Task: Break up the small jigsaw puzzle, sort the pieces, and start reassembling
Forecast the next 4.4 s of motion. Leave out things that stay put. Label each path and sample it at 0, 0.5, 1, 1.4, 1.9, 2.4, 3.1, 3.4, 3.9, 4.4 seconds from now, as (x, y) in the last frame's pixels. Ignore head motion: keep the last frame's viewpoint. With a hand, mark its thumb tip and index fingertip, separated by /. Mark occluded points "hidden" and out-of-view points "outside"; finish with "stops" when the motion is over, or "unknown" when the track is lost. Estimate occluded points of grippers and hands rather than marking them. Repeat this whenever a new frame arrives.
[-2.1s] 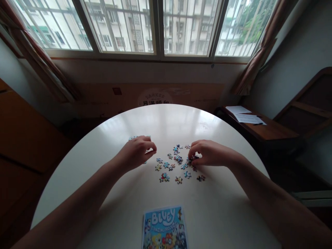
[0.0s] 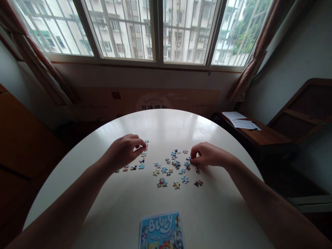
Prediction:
dark purple puzzle piece: (189, 160) (174, 165) (168, 162) (134, 144) (139, 152) (138, 152) hidden hidden hidden (139, 150)
small multicolored puzzle piece: hidden hidden hidden hidden hidden hidden hidden (198, 158) (197, 153) (192, 151)
left hand: (145, 147)/(145, 149) (167, 162)/(169, 160) (162, 165)/(169, 161) (131, 144)/(136, 143) (137, 155)/(138, 156) (136, 155)/(137, 156) (138, 150)/(137, 151) (140, 148)/(138, 149) stops
right hand: (193, 163)/(193, 161) (176, 167)/(174, 165) (170, 167)/(171, 165) (182, 151)/(181, 149) (183, 152)/(182, 150) (187, 148)/(186, 148) (202, 153)/(198, 154) (200, 161)/(198, 158) (201, 153)/(200, 154) (196, 151)/(195, 149)

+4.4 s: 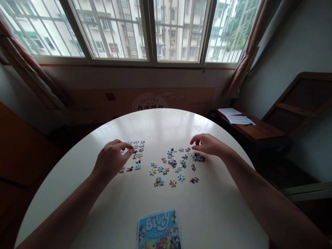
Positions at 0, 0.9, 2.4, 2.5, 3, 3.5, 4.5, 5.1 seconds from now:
pale patterned puzzle piece: hidden (196, 152) (198, 145) (199, 146) hidden hidden hidden hidden
right hand: (192, 149)/(191, 147) (195, 154)/(199, 153) (198, 147)/(195, 144) (198, 140)/(195, 141) (189, 142)/(184, 145) (178, 150)/(177, 151) (181, 161)/(179, 159) (178, 164)/(176, 159)

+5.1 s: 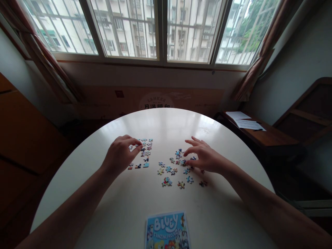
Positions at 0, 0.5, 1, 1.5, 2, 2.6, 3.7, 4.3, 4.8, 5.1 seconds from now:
black and orange puzzle piece: hidden (187, 155) (190, 151) (190, 147) (188, 147) (189, 148) (168, 166) (134, 145) (136, 148) (136, 147)
left hand: (142, 145)/(141, 147) (142, 145)/(141, 147) (142, 145)/(141, 147) (143, 145)/(141, 147) (142, 145)/(140, 146) (134, 140)/(133, 141) (166, 168)/(169, 168) (129, 145)/(132, 144) (133, 147)/(136, 147) (133, 146)/(136, 146)
right hand: (186, 165)/(184, 159) (188, 159)/(187, 156) (193, 154)/(189, 152) (193, 148)/(188, 144) (189, 158)/(185, 158) (190, 147)/(190, 148) (172, 167)/(172, 167) (184, 153)/(179, 146) (187, 152)/(183, 145) (188, 152)/(183, 144)

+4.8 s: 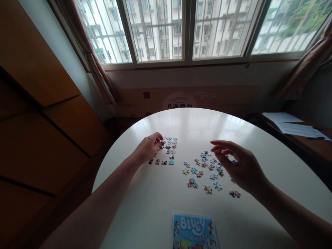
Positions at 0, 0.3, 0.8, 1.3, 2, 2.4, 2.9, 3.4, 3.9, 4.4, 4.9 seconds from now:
black and orange puzzle piece: (162, 143) (163, 143) (161, 151) stops
pinkish puzzle piece: hidden hidden hidden hidden (212, 166) (212, 166) (214, 165) (198, 163) (158, 149) (160, 152) (158, 156)
left hand: (160, 142)/(162, 142) (160, 142)/(162, 142) (160, 150)/(160, 149) (161, 152)/(163, 153) (163, 149)/(161, 150) (163, 144)/(162, 146) (164, 139)/(163, 141) (195, 167)/(198, 168) (158, 148)/(157, 150) (160, 152)/(161, 152) (160, 156)/(159, 157)
right hand: (217, 153)/(212, 145) (218, 154)/(212, 144) (217, 154)/(212, 147) (220, 151)/(215, 150) (214, 160)/(211, 162) (213, 165)/(210, 167) (216, 166)/(216, 168) (200, 168)/(199, 168) (211, 159)/(206, 156) stops

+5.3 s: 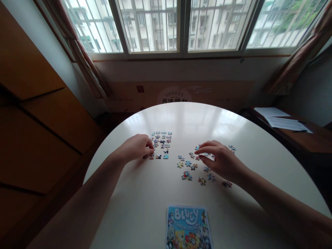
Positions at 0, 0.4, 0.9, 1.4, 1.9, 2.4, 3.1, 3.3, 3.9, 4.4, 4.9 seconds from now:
yellow-brown puzzle piece: (192, 155) (192, 156) (191, 157) (188, 155) (160, 138) (158, 145) (158, 150) stops
red and brown puzzle piece: (199, 157) (199, 157) (199, 157) (199, 157) (199, 157) (199, 157) (199, 157) (199, 157) (199, 157) (201, 159) (200, 148)
left hand: (152, 152)/(151, 155) (157, 144)/(156, 146) (160, 143)/(160, 145) (186, 155)/(184, 154) (161, 139)/(169, 134) (160, 144)/(160, 146) (158, 146)/(158, 147) (159, 148)/(157, 148) (158, 142)/(157, 143) (156, 136)/(155, 137) (188, 153)/(189, 144)
right hand: (200, 156)/(194, 155) (193, 155)/(193, 155) (195, 156)/(192, 157) (192, 154)/(190, 149) (206, 147)/(202, 141) (209, 147)/(205, 144) (213, 144)/(209, 142) (215, 142)/(211, 140) (203, 156)/(198, 158) (207, 159)/(203, 161) (201, 150)/(201, 149)

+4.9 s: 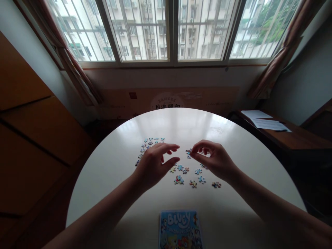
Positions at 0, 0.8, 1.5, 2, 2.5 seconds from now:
red and brown puzzle piece: (190, 153) (147, 129) (147, 134) (149, 133) hidden
left hand: (179, 158)/(179, 150) (151, 129)/(149, 128) (148, 134)/(148, 133) (147, 124)/(148, 124) (163, 136)/(165, 136)
right hand: (191, 155)/(191, 154) (197, 150)/(193, 147) (197, 156)/(191, 157) (195, 160)/(191, 160) (197, 161)/(197, 163)

